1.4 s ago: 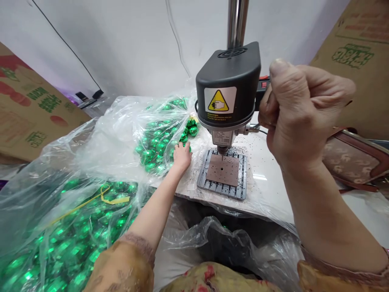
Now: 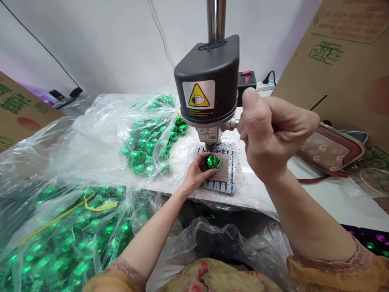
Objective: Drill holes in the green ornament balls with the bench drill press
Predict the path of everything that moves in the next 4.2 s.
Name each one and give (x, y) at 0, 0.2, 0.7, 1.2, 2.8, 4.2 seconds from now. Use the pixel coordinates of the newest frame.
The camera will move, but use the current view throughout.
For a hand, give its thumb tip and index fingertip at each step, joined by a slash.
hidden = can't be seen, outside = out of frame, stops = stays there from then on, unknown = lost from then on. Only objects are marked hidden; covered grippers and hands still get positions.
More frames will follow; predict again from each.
drill press feed lever: (244, 127) (240, 129) (240, 135) (241, 136) (243, 122) (241, 129)
green faceted ornament ball: (173, 136) (173, 136) (173, 136) (173, 136) (175, 135) (213, 162)
left hand: (219, 169)/(211, 154) (219, 168)/(211, 157) (219, 169)/(211, 157) (219, 169)/(211, 156) (183, 136)/(179, 131) (217, 168)/(210, 155)
right hand: (245, 91)/(245, 138) (241, 120)/(245, 156) (238, 140)/(255, 169) (233, 147)/(256, 174) (248, 82)/(252, 130) (242, 116)/(245, 155)

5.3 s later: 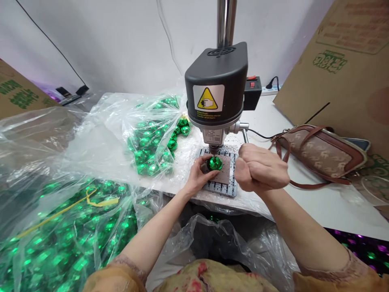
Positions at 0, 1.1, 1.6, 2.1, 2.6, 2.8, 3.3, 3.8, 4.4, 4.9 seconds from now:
drill press feed lever: (246, 140) (249, 130) (251, 127) (255, 125) (260, 125) (259, 124) (252, 130) (249, 133) (248, 137) (252, 127)
green faceted ornament ball: (215, 164) (211, 224) hidden hidden hidden hidden hidden hidden hidden hidden
green faceted ornament ball: (172, 144) (172, 144) (178, 142) (208, 160) (215, 162) (217, 162) (218, 164) (216, 163) (216, 163) (209, 175)
left hand: (219, 171)/(212, 157) (209, 218)/(213, 214) (184, 145)/(182, 139) (209, 163)/(205, 153) (216, 167)/(211, 155) (219, 167)/(215, 154) (220, 169)/(213, 156) (221, 169)/(213, 159) (220, 170)/(213, 157) (215, 183)/(204, 172)
right hand: (235, 157)/(261, 182) (258, 73)/(254, 119) (263, 75)/(253, 122) (254, 67)/(254, 121) unknown

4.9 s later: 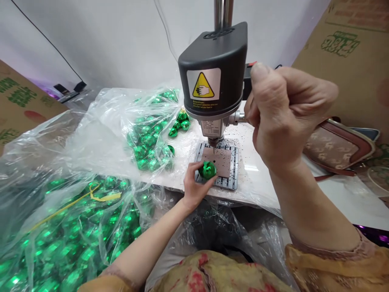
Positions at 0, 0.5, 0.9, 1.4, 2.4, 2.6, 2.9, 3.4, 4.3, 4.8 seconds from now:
drill press feed lever: (250, 116) (249, 122) (249, 120) (251, 116) (250, 117) (248, 121) (246, 125) (247, 129) (251, 120) (248, 117)
green faceted ornament ball: (208, 170) (209, 216) hidden hidden hidden hidden hidden hidden hidden hidden
green faceted ornament ball: (170, 151) (170, 151) (163, 150) (198, 151) (221, 157) (219, 158) (217, 158) (216, 160) (194, 211) hidden
left hand: (214, 178)/(203, 166) (211, 217)/(211, 217) (176, 150)/(180, 150) (191, 148)/(191, 141) (221, 164)/(212, 150) (221, 164)/(213, 151) (220, 164)/(213, 153) (220, 164)/(213, 153) (197, 203)/(195, 200) (181, 145)/(186, 140)
right hand: (254, 64)/(255, 119) (255, 63)/(253, 118) (258, 67)/(253, 120) (258, 65)/(255, 119) (251, 80)/(255, 130) (248, 107)/(251, 146) (246, 122)/(247, 154) (239, 139)/(265, 165) (254, 58)/(252, 115) (259, 61)/(254, 114)

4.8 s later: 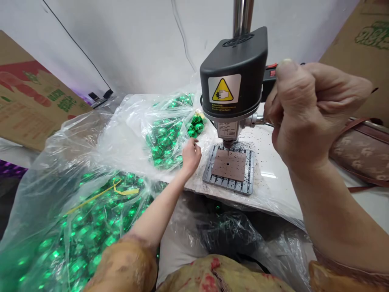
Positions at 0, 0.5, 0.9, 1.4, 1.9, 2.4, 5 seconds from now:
drill press feed lever: (269, 118) (270, 113) (272, 115) (275, 115) (268, 120) (265, 126) (267, 113)
green faceted ornament ball: (191, 133) (193, 130) (220, 152) (230, 156) (232, 159) (230, 159) hidden
left hand: (195, 146)/(200, 142) (199, 130)/(195, 126) (218, 153)/(215, 145) (230, 163)/(224, 150) (232, 166)/(226, 152) (233, 166)/(227, 154) (199, 127)/(195, 125)
right hand: (281, 65)/(274, 116) (281, 66)/(280, 117) (280, 63)/(278, 117) (281, 59)/(276, 116) (273, 88)/(272, 135) (268, 129)/(274, 160) (285, 61)/(275, 114)

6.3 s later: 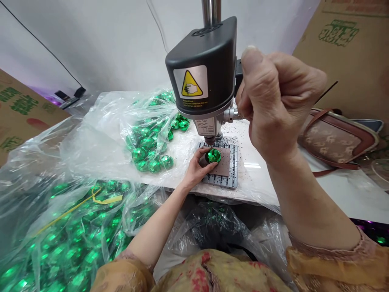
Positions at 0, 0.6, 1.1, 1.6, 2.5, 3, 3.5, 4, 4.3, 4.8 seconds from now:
drill press feed lever: (242, 111) (237, 121) (239, 126) (240, 129) (242, 114) (239, 110) (241, 105) (245, 113) stops
green faceted ornament ball: (214, 156) (213, 156) (214, 156) (213, 157) (206, 224) hidden hidden hidden hidden hidden
green faceted ornament ball: (184, 125) (184, 125) (184, 125) (184, 125) (184, 125) (178, 119) (180, 124) (205, 156) (211, 155) (215, 157)
left hand: (217, 162)/(210, 149) (218, 162)/(211, 151) (218, 163)/(211, 152) (218, 164)/(211, 151) (209, 228)/(207, 222) (181, 130)/(189, 123) (186, 125)/(183, 121) (205, 153)/(200, 147) (211, 155)/(205, 149) (218, 163)/(211, 150)
right hand: (242, 53)/(247, 111) (235, 118)/(243, 152) (233, 136)/(258, 162) (227, 142)/(255, 165) (248, 41)/(241, 103) (248, 46)/(244, 105) (245, 46)/(244, 106) (247, 41)/(246, 103) unknown

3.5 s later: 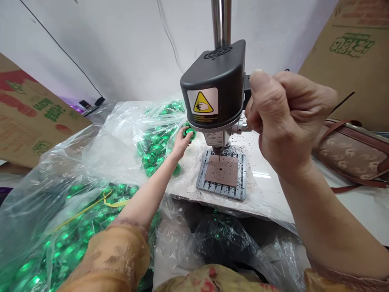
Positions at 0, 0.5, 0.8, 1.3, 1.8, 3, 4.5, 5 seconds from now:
drill press feed lever: (251, 122) (255, 131) (254, 129) (253, 131) (246, 135) (250, 132) (246, 140) (248, 131)
green faceted ornament ball: (190, 134) (214, 166) (219, 166) (223, 168) (220, 168) (219, 166) (217, 169) (214, 171)
left hand: (194, 133)/(192, 129) (213, 161)/(208, 155) (219, 164)/(213, 157) (226, 172)/(218, 158) (226, 172)/(219, 160) (220, 165)/(216, 155) (227, 173)/(219, 160) (225, 175)/(216, 163)
right hand: (254, 72)/(254, 123) (257, 74)/(255, 120) (261, 76)/(257, 122) (249, 89)/(253, 137) (245, 132)/(256, 164) (250, 93)/(252, 141) (242, 149)/(267, 176) (249, 88)/(254, 135)

